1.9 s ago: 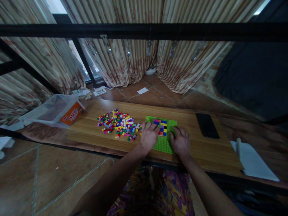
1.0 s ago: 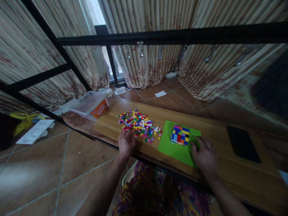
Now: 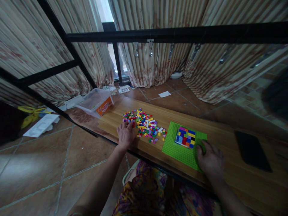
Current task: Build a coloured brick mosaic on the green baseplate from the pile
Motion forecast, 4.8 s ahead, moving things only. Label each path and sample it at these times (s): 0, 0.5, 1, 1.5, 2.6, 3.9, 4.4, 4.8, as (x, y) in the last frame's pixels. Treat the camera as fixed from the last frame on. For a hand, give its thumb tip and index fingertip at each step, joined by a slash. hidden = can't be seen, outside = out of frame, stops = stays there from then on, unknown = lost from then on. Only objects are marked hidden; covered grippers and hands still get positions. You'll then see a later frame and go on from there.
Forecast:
left hand: (133, 128)/(133, 122) (135, 126)/(133, 123) (135, 127)/(135, 123) (138, 125)/(138, 121) (156, 129)/(153, 132) (162, 139)/(159, 138) (162, 142)/(161, 140) (162, 141)/(161, 140)

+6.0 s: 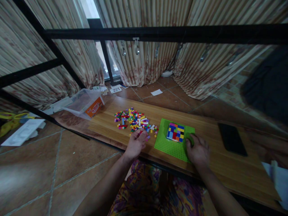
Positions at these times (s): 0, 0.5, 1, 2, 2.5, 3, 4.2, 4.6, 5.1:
left hand: (149, 130)/(146, 136) (148, 129)/(146, 134) (144, 123)/(146, 125) (144, 121)/(145, 123) (169, 133)/(172, 132) (175, 134)/(177, 134) (173, 133)/(174, 133) (154, 130)/(155, 131) (130, 137)/(130, 135)

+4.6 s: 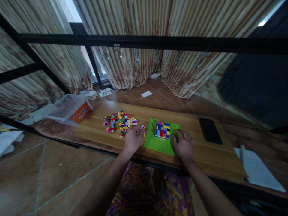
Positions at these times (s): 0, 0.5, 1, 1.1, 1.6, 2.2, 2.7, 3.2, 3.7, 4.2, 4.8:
left hand: (142, 130)/(144, 131) (120, 139)/(120, 137) (122, 137)/(123, 137) (122, 136)/(124, 137) (121, 136)/(123, 135) (123, 136)/(123, 137) (131, 137)/(132, 138) (132, 139)/(132, 139) (129, 137)/(129, 138) (125, 135)/(125, 138) (125, 137)/(125, 132)

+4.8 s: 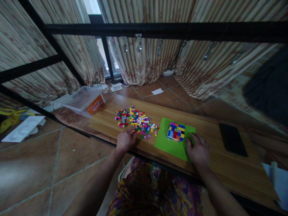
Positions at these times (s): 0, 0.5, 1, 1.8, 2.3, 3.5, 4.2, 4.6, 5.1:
small magenta brick: hidden hidden hidden hidden hidden hidden hidden (163, 132) (170, 132)
left hand: (136, 133)/(136, 129) (142, 133)/(144, 134) unknown

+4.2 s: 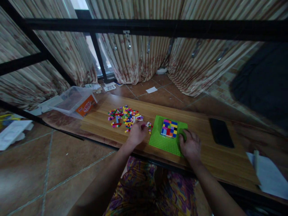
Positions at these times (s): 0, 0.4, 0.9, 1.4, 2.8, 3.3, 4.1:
small magenta brick: hidden (157, 130) (163, 129) stops
left hand: (145, 127)/(148, 126) (155, 130)/(159, 130) (162, 131)/(164, 131) (163, 129)/(166, 131) (126, 126)/(127, 122) (103, 119)/(102, 116) (107, 119)/(108, 116)

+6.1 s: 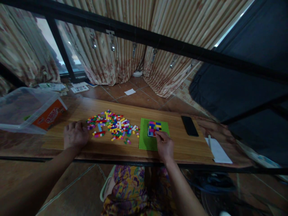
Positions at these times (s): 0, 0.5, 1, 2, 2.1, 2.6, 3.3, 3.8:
right hand: (157, 134)/(154, 133) (155, 135)/(151, 131) (157, 134)/(156, 130) (153, 131)/(157, 129) (153, 131)/(157, 130) (152, 131)/(158, 130) (151, 130)/(155, 128) (153, 128)/(156, 128)

